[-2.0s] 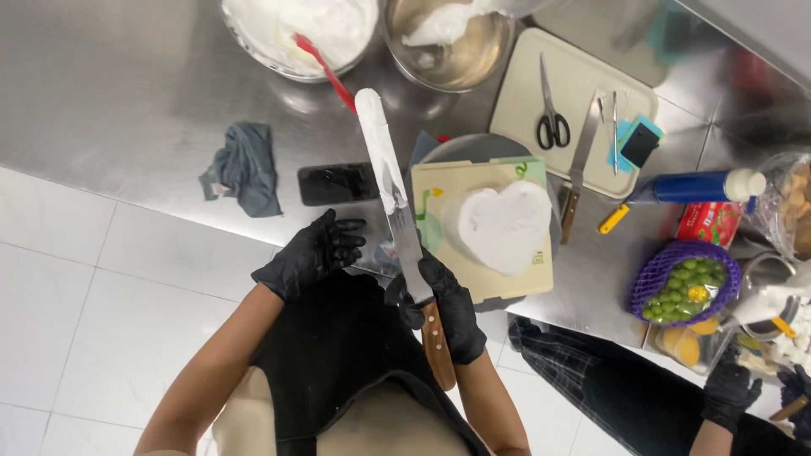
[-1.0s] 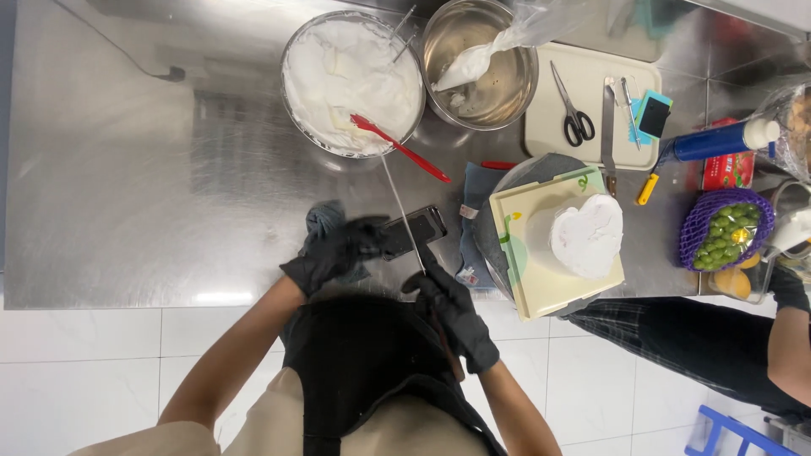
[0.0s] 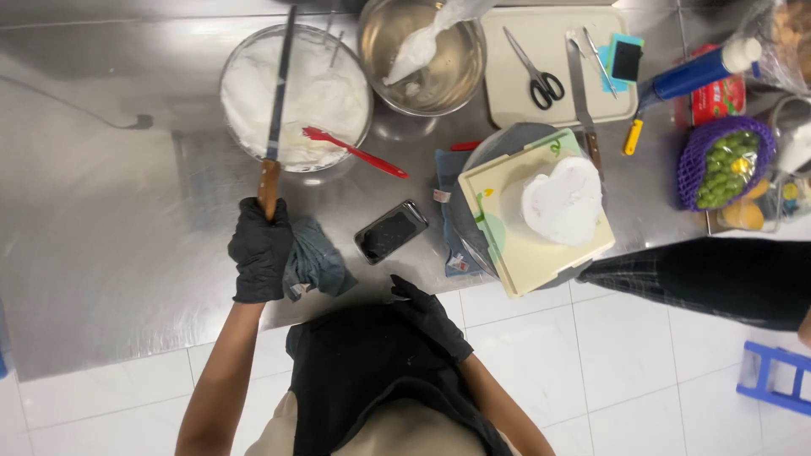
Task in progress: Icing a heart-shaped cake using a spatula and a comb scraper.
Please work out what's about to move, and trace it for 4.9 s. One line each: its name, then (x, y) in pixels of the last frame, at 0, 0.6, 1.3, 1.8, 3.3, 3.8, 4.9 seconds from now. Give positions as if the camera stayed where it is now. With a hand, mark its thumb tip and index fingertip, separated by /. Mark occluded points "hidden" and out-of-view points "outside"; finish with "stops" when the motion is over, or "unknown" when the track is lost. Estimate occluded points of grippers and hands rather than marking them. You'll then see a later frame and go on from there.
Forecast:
long icing spatula with light wooden handle: (274, 139) (330, 127) hidden hidden hidden hidden hidden
blue toothed comb scraper: (625, 53) (625, 53) (625, 53) (625, 53) (652, 75) (655, 76) (629, 87)
small black scraper: (626, 61) (626, 61) (614, 31) (646, 18) (645, 68) (643, 64) (609, 73)
lime green scraper: hidden hidden hidden hidden (702, 83) (752, 67) (752, 67)
long knife with dark wooden handle: (583, 108) (583, 108) (583, 108) (583, 108) (583, 108) (583, 108) (614, 83)
left hand: (282, 204)/(267, 208) (424, 274)/(416, 258) (479, 314)/(484, 293) (406, 320)/(398, 300) (355, 313)/(349, 287) (372, 303)/(361, 280) (382, 293)/(371, 295)
right hand: (402, 311)/(398, 275) (630, 287)/(619, 286) (611, 43)/(638, 30) (658, 34)/(663, 19) (667, 85)/(681, 30) (676, 64)/(663, 62) (630, 64)/(643, 68)

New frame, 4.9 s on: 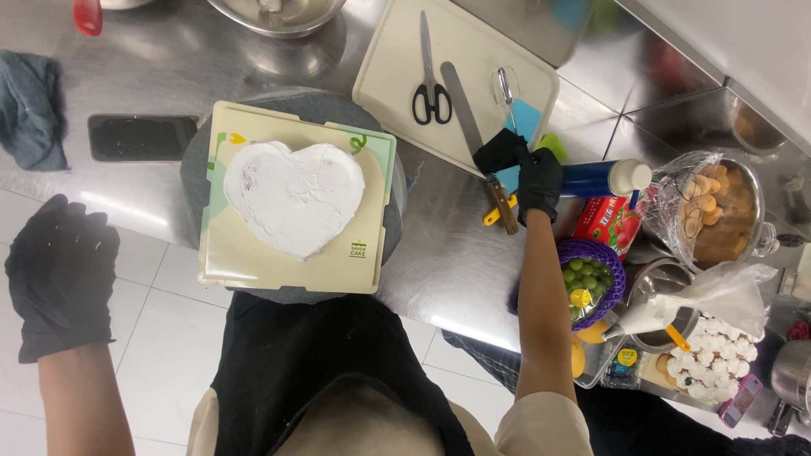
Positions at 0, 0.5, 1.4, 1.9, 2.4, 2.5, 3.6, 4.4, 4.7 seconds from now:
white heart-shaped cake on square board: (295, 199) (295, 199) (309, 183) (313, 184) (334, 181) (337, 183) (336, 191) (337, 191) (331, 195)
round gray cake turntable: (291, 196) (291, 196) (305, 183) (308, 183) (322, 176) (324, 178) (323, 185) (327, 189) (321, 194)
blue toothed comb scraper: (508, 172) (494, 147) (491, 158) (459, 214) (450, 246) (434, 253) (404, 242) (416, 244) (413, 238)
long knife with dark wooden handle: (479, 147) (500, 171) stops
left hand: (90, 230)/(74, 227) (104, 234)/(98, 235) (163, 231)/(232, 229) (162, 198)/(224, 194) (161, 180)/(228, 185) (166, 177)/(229, 185) (173, 164)/(254, 190) (187, 180)/(253, 200) (227, 227)/(246, 233)
right hand: (517, 152)/(528, 163) (497, 175)/(504, 169) (516, 174)/(515, 158) (458, 239)/(485, 220) (445, 263)/(449, 261) (432, 271)/(441, 266) (399, 261)/(406, 243) (403, 269)/(406, 272) (402, 268)/(402, 267)

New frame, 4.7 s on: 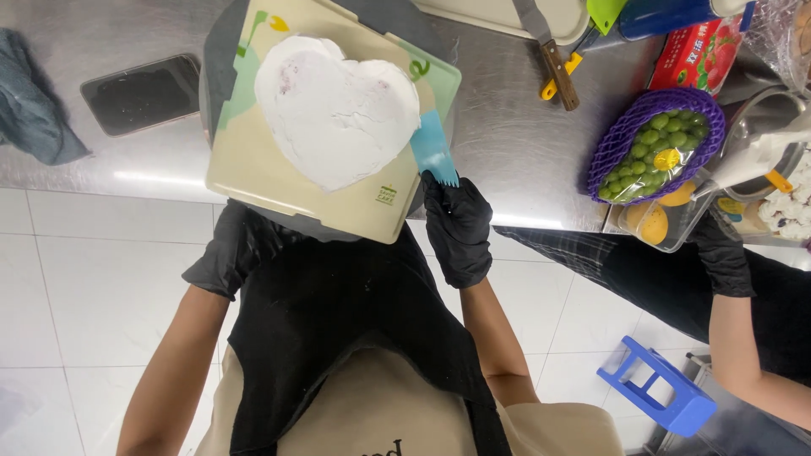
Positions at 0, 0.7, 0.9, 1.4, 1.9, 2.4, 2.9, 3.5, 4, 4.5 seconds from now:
blue toothed comb scraper: (433, 149) (419, 193) (442, 195) (433, 145) (453, 153) (430, 141) (428, 160) (412, 147) (419, 148) (433, 156)
left hand: (234, 185)/(262, 182) (188, 166)/(258, 163) (199, 167)/(262, 174) (204, 162)/(269, 172) (177, 159)/(246, 154) (199, 163)/(262, 166) (187, 163)/(256, 161) (205, 176)/(253, 167) (182, 170)/(243, 162) (178, 167)/(253, 159)
right hand: (430, 186)/(431, 185) (424, 216)/(428, 191) (440, 223)/(446, 207) (429, 176)/(432, 162) (446, 188)/(450, 190) (434, 174)/(436, 154) (427, 195)/(427, 186) (402, 180)/(403, 178) (428, 175)/(422, 158) (432, 186)/(433, 183)

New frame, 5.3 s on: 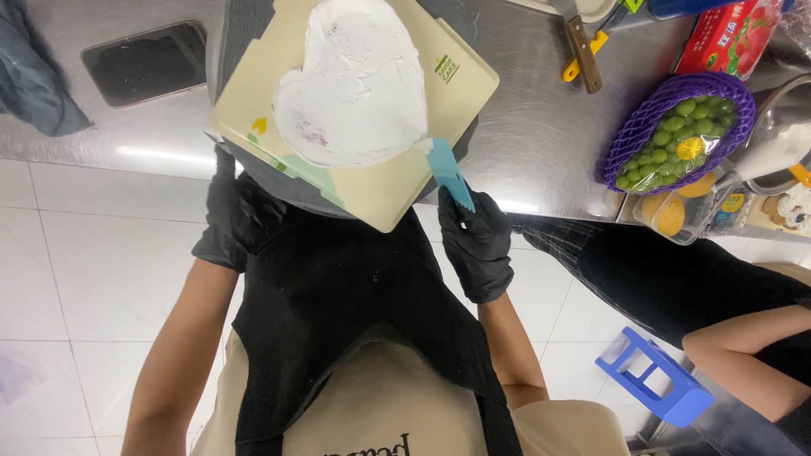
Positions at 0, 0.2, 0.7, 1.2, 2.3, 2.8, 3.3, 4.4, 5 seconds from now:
blue toothed comb scraper: (450, 174) (480, 150) (465, 107) (471, 146) (464, 156) (438, 131) (442, 154) (439, 157) (527, 207)
left hand: (222, 149)/(271, 148) (183, 138)/(265, 132) (193, 136)/(266, 129) (203, 139)/(267, 137) (274, 161)/(291, 160) (189, 129)/(265, 117) (165, 129)/(241, 122) (200, 130)/(273, 136) (185, 143)/(256, 131)
right hand: (445, 204)/(448, 187) (469, 180)/(471, 181) (457, 143)/(459, 138) (466, 175)/(469, 185) (458, 180)/(468, 156) (433, 168)/(443, 143) (454, 168)/(450, 142) (438, 185)/(444, 163) (541, 221)/(553, 190)

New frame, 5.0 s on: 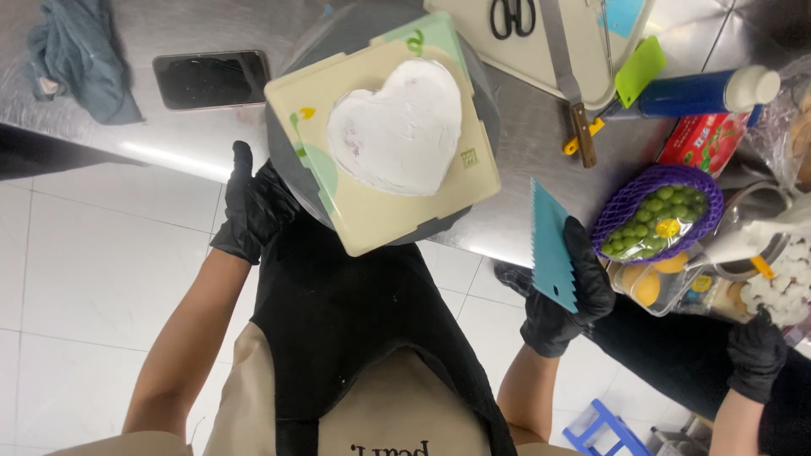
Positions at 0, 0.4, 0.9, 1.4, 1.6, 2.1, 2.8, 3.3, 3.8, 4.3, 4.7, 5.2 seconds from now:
white heart-shaped cake on square board: (395, 130) (406, 122) (400, 133) (417, 152) (415, 159) (451, 157) (469, 155) (476, 156) (478, 158) (473, 155) (479, 161) (465, 165)
round gray cake turntable: (384, 124) (392, 118) (385, 122) (404, 138) (401, 142) (438, 147) (449, 153) (459, 151) (449, 150) (463, 148) (458, 148) (450, 150)
blue toothed comb scraper: (553, 246) (456, 182) (460, 128) (516, 182) (580, 210) (563, 229) (580, 259) (494, 168) (545, 144) (540, 147) (562, 138) (509, 175)
left hand: (238, 142)/(303, 142) (246, 123)/(300, 133) (248, 127)/(301, 137) (286, 125)/(325, 141) (336, 149)/(356, 137) (406, 179)/(415, 145) (411, 168)/(413, 128) (330, 168)/(364, 189) (293, 151)/(352, 161) (304, 153)/(363, 172) (293, 149)/(356, 164) (297, 147)/(355, 170)
right hand: (566, 258)/(576, 234) (484, 176)/(488, 147) (477, 130)/(483, 104) (542, 186)/(549, 166) (603, 218)/(607, 199) (558, 228)/(554, 218) (600, 256)/(610, 238) (512, 169)/(520, 160) (557, 151)/(571, 147) (553, 154)/(570, 149) (583, 139)/(604, 135) (596, 170)/(581, 176)

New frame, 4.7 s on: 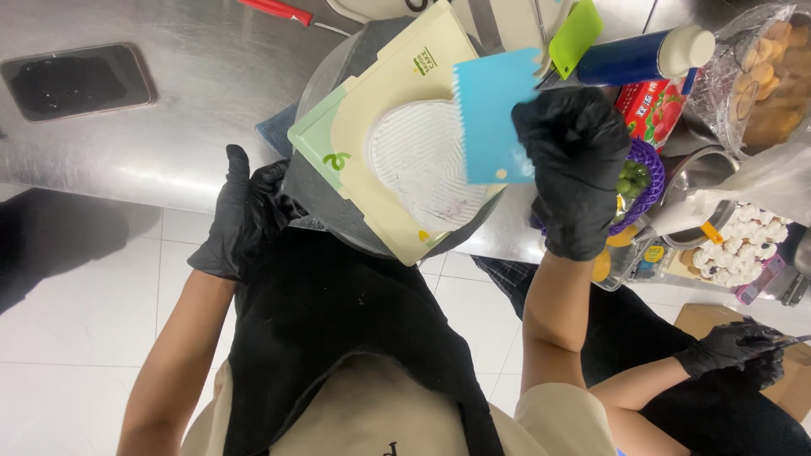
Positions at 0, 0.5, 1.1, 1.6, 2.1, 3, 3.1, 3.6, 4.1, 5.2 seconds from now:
white heart-shaped cake on square board: (427, 149) (415, 155) (420, 155) (424, 160) (426, 166) (408, 147) (408, 147) (411, 146) (411, 139) (414, 133)
round gray cake turntable: (405, 138) (399, 141) (407, 143) (409, 140) (409, 151) (388, 139) (394, 140) (399, 140) (390, 132) (398, 133)
blue toothed comb scraper: (498, 118) (446, 156) (436, 170) (488, 153) (478, 176) (487, 157) (425, 174) (416, 156) (478, 139) (400, 198)
left hand: (230, 146)/(302, 160) (235, 144)/(304, 167) (239, 141)/(297, 168) (233, 127)/(300, 147) (244, 145)/(307, 164) (217, 126)/(291, 144) (245, 143)/(303, 162) (233, 125)/(290, 147) (200, 108)/(288, 122) (231, 146)/(295, 165)
right hand: (518, 118)/(536, 113) (527, 145)/(515, 153) (457, 175)/(463, 164) (508, 156)/(526, 153) (504, 179)/(517, 165) (499, 159)/(518, 161) (452, 169)/(472, 166) (442, 152)/(463, 153) (494, 133)/(513, 139) (419, 195)/(449, 197)

